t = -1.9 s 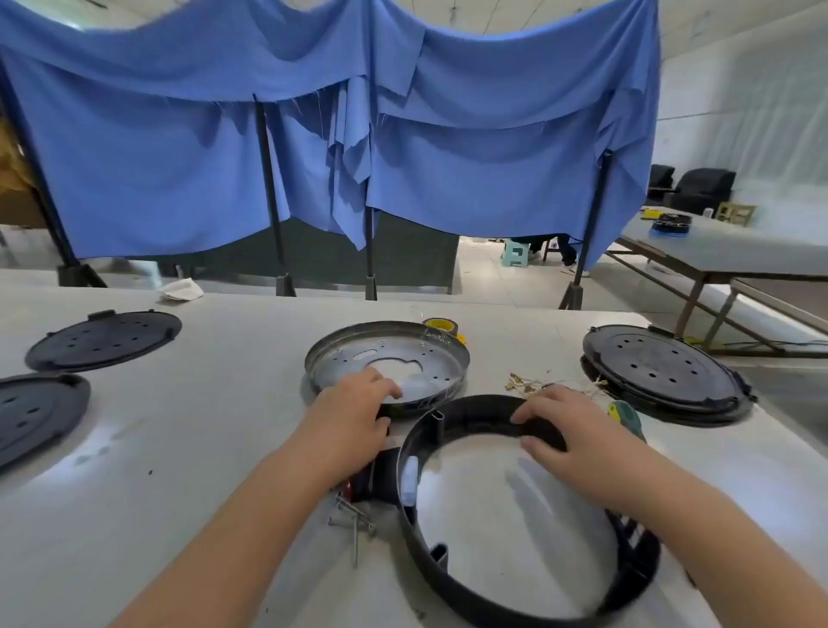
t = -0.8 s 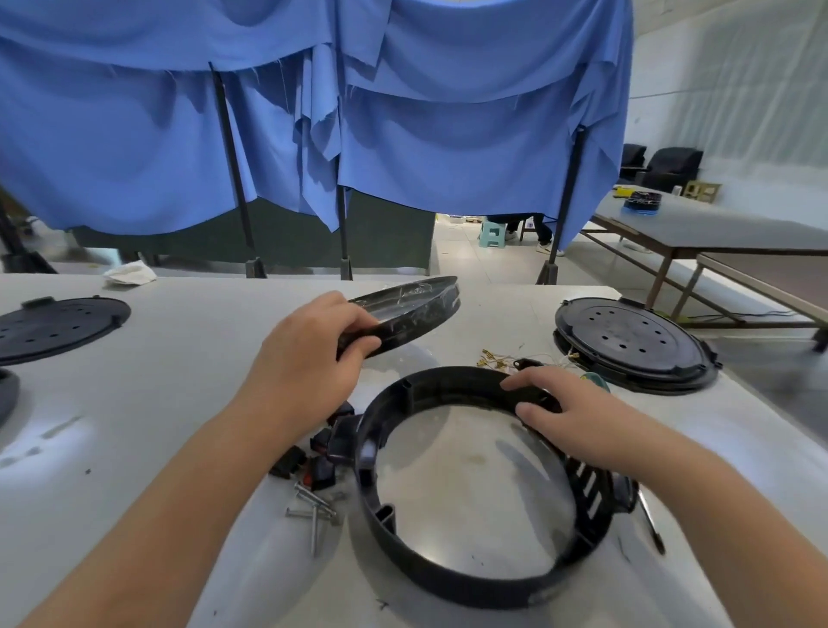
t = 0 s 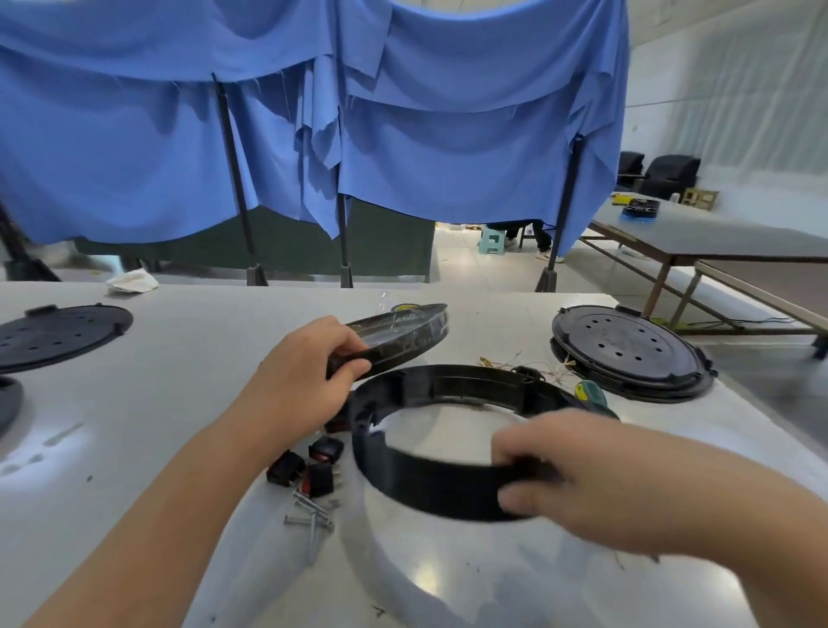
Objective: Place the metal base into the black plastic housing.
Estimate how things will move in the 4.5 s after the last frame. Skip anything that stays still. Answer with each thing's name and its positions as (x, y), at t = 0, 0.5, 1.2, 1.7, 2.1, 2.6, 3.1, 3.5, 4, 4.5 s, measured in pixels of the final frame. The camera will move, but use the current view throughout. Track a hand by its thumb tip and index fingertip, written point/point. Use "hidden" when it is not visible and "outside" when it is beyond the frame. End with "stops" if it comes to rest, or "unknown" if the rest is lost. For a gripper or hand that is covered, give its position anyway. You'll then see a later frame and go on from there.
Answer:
round perforated metal base: (386, 338) (380, 312) (373, 296) (346, 319) (333, 313) (337, 304) (388, 317) (405, 326) (436, 314) (470, 313)
black plastic ring housing: (472, 440) (514, 362) (498, 342) (460, 346) (447, 348) (451, 347) (457, 416) (462, 466) (463, 510) (463, 510)
left hand: (366, 360)/(368, 356) (341, 329)/(349, 323) (333, 323)/(343, 315) (339, 328)/(350, 325) (321, 318)/(329, 313) (328, 312)/(332, 308) (360, 324)/(365, 317) (374, 333)/(382, 328) (434, 368)/(438, 365) (464, 409)/(453, 432)
right hand: (483, 488)/(499, 480) (574, 305)/(569, 289) (523, 248)/(517, 251) (444, 231)/(471, 260) (409, 235)/(444, 266) (429, 233)/(447, 264) (458, 453)/(492, 436) (493, 580)/(520, 536) (586, 321)/(577, 293) (554, 408)/(562, 389)

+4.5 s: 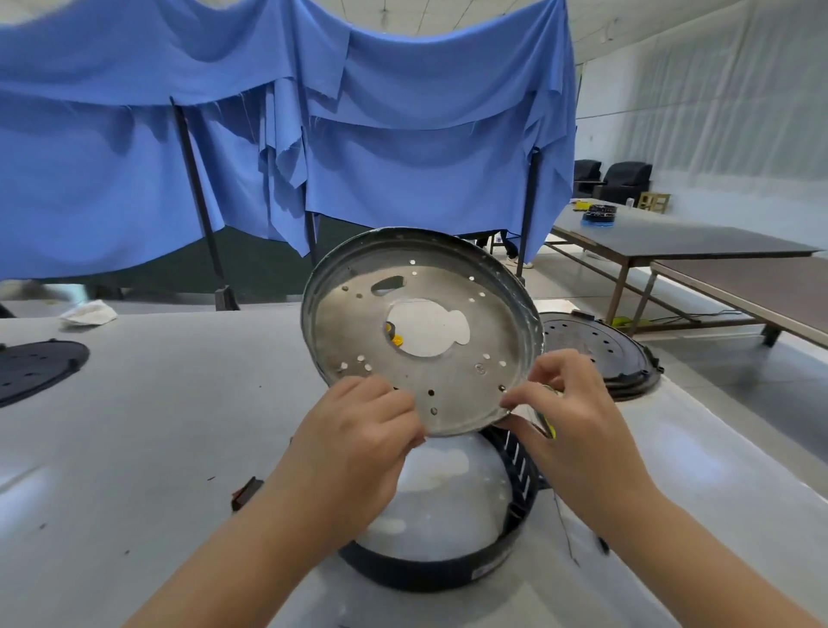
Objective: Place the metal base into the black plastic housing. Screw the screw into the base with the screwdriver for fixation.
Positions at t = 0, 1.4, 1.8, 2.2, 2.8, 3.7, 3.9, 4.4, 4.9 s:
round perforated metal base: (422, 331) (430, 440) (424, 447) stops
long silver screw: (276, 565) (276, 565) (276, 565) (276, 565) (276, 565) hidden hidden (505, 460) (507, 474)
green and yellow screwdriver: (550, 434) (550, 434) (550, 434) (550, 434) (550, 434) (550, 434) (550, 434) (574, 454) (580, 425)
left hand: (416, 425)/(409, 447) (416, 546)/(416, 558) (412, 560)/(413, 566) (426, 554)/(420, 505) (262, 535)/(285, 543) (280, 496)/(286, 497) (283, 440)/(304, 432) (517, 440)/(519, 434) (510, 457)/(515, 452)
right hand: (506, 416)/(512, 398) (524, 526)/(523, 516) (521, 521)/(519, 511) (515, 526)/(506, 495) (485, 484)/(478, 517) (502, 470)/(483, 499) (523, 424)/(511, 452) (536, 411)/(569, 419) (557, 398)/(552, 400)

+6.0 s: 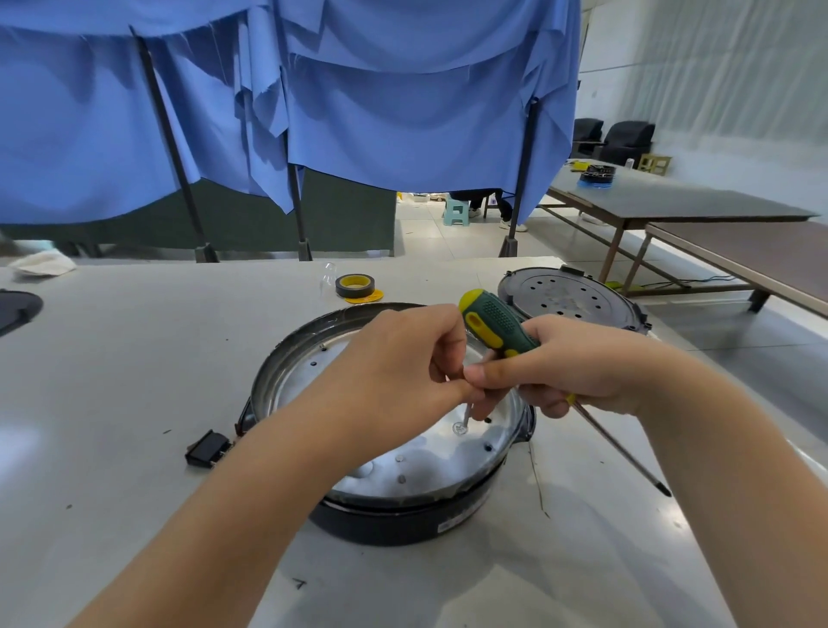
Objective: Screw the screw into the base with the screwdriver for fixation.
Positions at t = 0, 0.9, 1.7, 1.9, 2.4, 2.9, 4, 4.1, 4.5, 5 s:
round perforated metal base: (388, 401) (388, 401) (383, 396) (384, 395) (380, 386) (383, 393) (384, 395) (386, 397) (387, 405) (386, 412)
long silver screw: (467, 413) (498, 429) (492, 430) (492, 428) (482, 424) (486, 430) (489, 433) (490, 438) (495, 450) (490, 460)
green and yellow screwdriver: (550, 382) (533, 377) (508, 382) (506, 385) (508, 394) (517, 404) (521, 411) (522, 416) (524, 428) (500, 427)
left hand: (480, 387)/(454, 368) (485, 522)/(459, 463) (448, 484)/(445, 474) (452, 475)/(442, 467) (435, 475)/(423, 463) (447, 487)/(432, 470) (451, 500)/(430, 477) (455, 510)/(430, 483) (459, 519)/(422, 496) (467, 510)/(417, 504)
right hand: (465, 387)/(476, 392) (488, 403)/(501, 405) (469, 401)/(494, 404) (469, 408)/(488, 407) (462, 404)/(472, 399) (465, 410)/(475, 405) (466, 416)/(479, 407) (468, 422)/(477, 412) (476, 434)/(477, 427) (463, 448)/(473, 435)

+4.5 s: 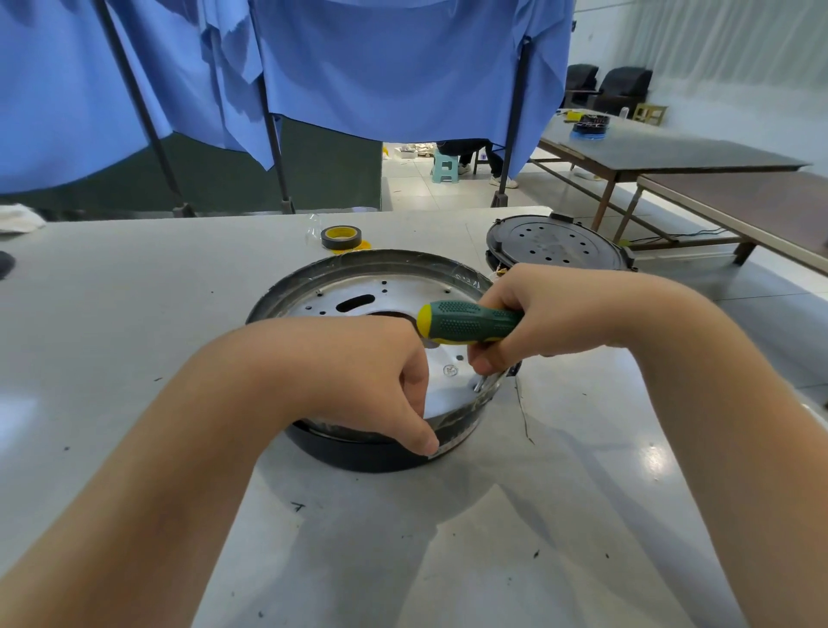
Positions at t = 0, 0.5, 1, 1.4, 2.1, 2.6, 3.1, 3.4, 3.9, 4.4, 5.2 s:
green and yellow screwdriver: (507, 325) (491, 335) (509, 286) (532, 233) (503, 241) (507, 236) (571, 188) (591, 263) (529, 301) stops
left hand: (448, 441)/(413, 423) (455, 432)/(407, 430) (467, 402)/(423, 415) (481, 371)/(493, 368) (488, 382)/(481, 385) (437, 371)/(435, 343) (312, 289)/(301, 250) (276, 317)/(279, 296) (273, 303)/(283, 293) (279, 295)/(284, 281) (271, 308)/(271, 293)
right hand: (464, 366)/(465, 360) (452, 381)/(461, 369) (448, 315)/(482, 316) (505, 155)/(476, 171) (503, 176)/(479, 174) (516, 169)/(487, 162) (595, 90)/(568, 99) (518, 208)/(534, 222) (501, 325)/(516, 327) (504, 322)/(516, 326) (484, 317)/(510, 324)

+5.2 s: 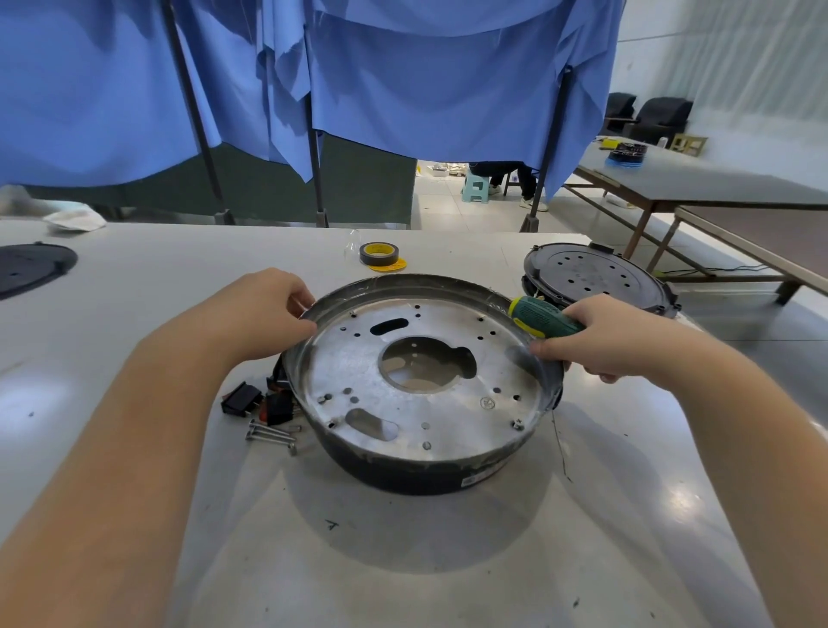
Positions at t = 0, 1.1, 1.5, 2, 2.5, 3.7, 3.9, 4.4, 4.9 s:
green and yellow screwdriver: (572, 331) (581, 285) (573, 288) (572, 284) (578, 280) (563, 292) (551, 293) (539, 288) (557, 294)
left hand: (315, 322)/(315, 307) (519, 424)/(534, 413) (521, 423)/(529, 413) (520, 422)/(527, 412) (529, 413)/(521, 412) (533, 411)/(524, 416) (559, 375)/(543, 380) (536, 350)/(554, 350) (564, 357)/(560, 350)
right hand: (524, 346)/(550, 355) (617, 181)/(557, 208) (610, 184)/(550, 210) (608, 181)/(546, 210) (619, 170)/(553, 202) (517, 277)/(551, 245) (499, 265)/(543, 244) (530, 255)/(510, 203) (526, 289)/(539, 231)

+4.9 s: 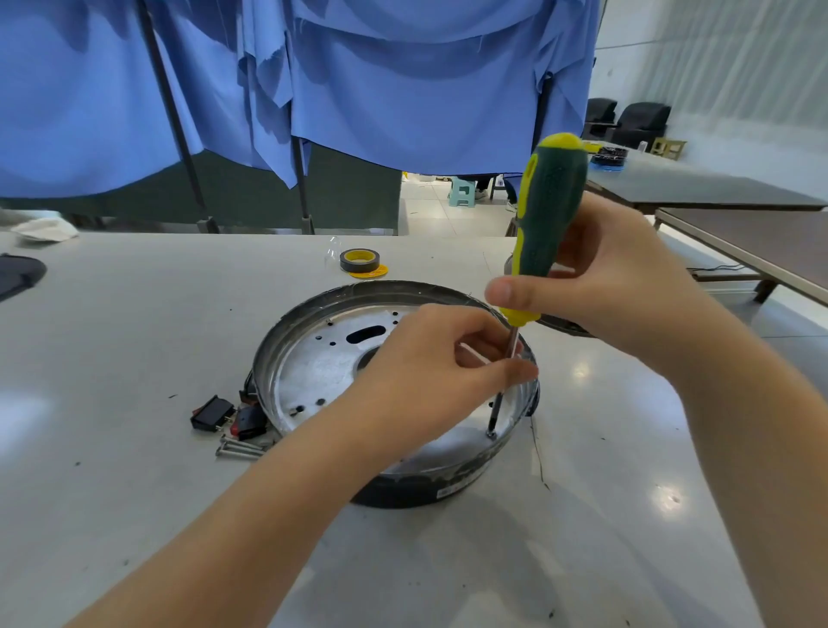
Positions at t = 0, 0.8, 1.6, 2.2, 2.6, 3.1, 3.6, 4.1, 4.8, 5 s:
green and yellow screwdriver: (523, 302) (523, 303) (513, 299) (514, 301) (522, 302) (504, 303) (520, 305) (508, 302) (513, 304) (506, 306)
left hand: (535, 364)/(531, 357) (537, 361)/(534, 356) (502, 357)/(528, 354) (513, 360)/(524, 364) (523, 361)/(528, 355) (513, 360)/(527, 356) (530, 374)/(513, 372) (503, 366)/(520, 368) (521, 364)/(519, 381) (510, 403)/(487, 404)
right hand: (490, 298)/(505, 238) (494, 303)/(501, 253) (519, 302)/(485, 243) (489, 301)/(479, 228) (516, 306)/(493, 244) (495, 301)/(472, 236) (468, 309)/(499, 265) (513, 306)/(481, 232) (524, 303)/(481, 237) (521, 308)/(480, 253)

